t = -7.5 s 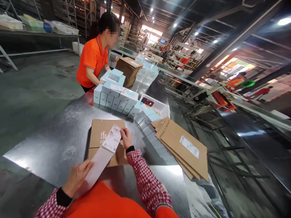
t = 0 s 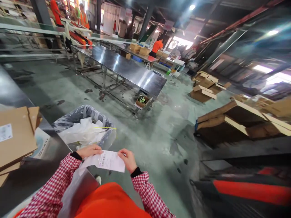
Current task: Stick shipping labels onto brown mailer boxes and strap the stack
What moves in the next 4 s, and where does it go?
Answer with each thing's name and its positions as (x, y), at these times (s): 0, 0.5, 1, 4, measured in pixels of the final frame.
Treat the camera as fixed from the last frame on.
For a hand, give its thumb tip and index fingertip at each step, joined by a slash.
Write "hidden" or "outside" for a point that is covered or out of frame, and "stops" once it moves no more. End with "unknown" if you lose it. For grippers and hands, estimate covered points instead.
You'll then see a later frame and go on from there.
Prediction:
single white shipping label: (111, 161) (128, 159) (105, 168) outside
white label backing strip: (83, 167) (83, 159) (82, 151) hidden
right hand: (119, 153)/(118, 156) (135, 158)/(134, 160) (112, 168)/(109, 166) unknown

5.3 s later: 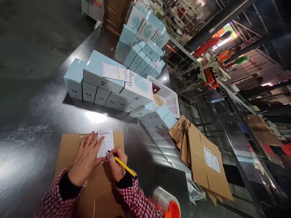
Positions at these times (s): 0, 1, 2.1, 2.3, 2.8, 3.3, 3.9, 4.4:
yellow pen: (123, 165) (115, 165) (117, 166) (117, 166) (120, 164) stops
right hand: (110, 154)/(109, 156) (106, 155)/(104, 159) (106, 156)/(104, 160) (106, 155)/(104, 160) (109, 154)/(108, 158) stops

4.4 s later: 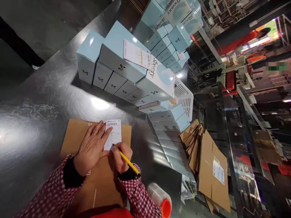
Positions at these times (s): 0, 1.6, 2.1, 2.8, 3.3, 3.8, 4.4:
single white shipping label: (113, 134) (170, 86) stops
yellow pen: (127, 160) hidden hidden (207, 111) (145, 176) (122, 182) (121, 182)
rubber-banded stack of labels: (138, 56) (138, 56) (138, 56) (118, 145) (110, 154) (110, 149) (111, 149)

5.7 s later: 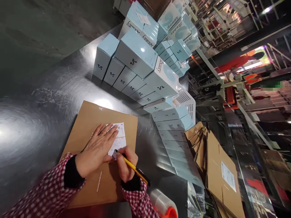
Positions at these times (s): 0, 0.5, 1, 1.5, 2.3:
yellow pen: (132, 167) (130, 165) (132, 165) (133, 164) (122, 150)
rubber-banded stack of labels: (117, 138) (117, 138) (117, 138) (117, 139) (114, 144)
left hand: (111, 155)/(118, 132) (111, 153)/(117, 132) (112, 155)/(118, 133) (112, 156)/(118, 133) (102, 146)/(103, 128)
right hand: (120, 153)/(118, 157) (117, 153)/(117, 157) (118, 154)/(117, 158) (120, 152)/(119, 157) (120, 140)/(118, 138)

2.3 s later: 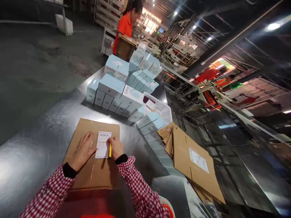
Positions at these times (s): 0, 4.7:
yellow pen: (110, 150) (158, 109)
right hand: (108, 142)/(107, 142) (164, 104)/(164, 102)

